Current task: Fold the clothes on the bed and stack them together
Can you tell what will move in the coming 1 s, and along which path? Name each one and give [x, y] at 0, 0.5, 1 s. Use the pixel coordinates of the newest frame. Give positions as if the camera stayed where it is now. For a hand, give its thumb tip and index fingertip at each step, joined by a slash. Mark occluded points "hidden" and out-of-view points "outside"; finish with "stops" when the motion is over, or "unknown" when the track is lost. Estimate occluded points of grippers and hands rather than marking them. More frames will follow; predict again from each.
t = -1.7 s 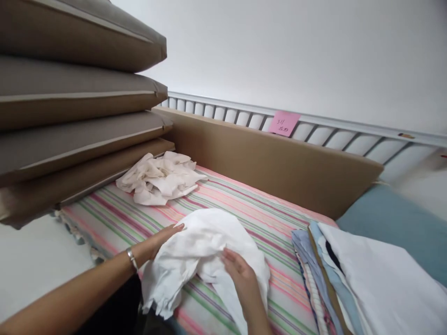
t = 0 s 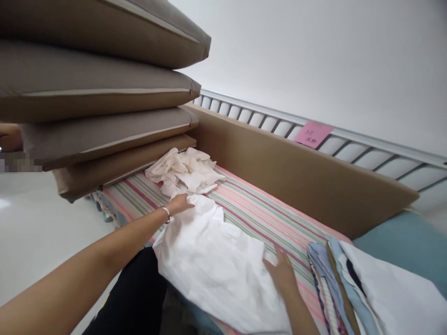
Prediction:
white garment with ties: [220, 265] [260, 219] [259, 204]
left hand: [192, 206]/[190, 199] [219, 146]/[219, 148] [189, 180]/[191, 181]
right hand: [267, 258]/[274, 248] [316, 204]/[321, 209] [349, 290]/[340, 280]

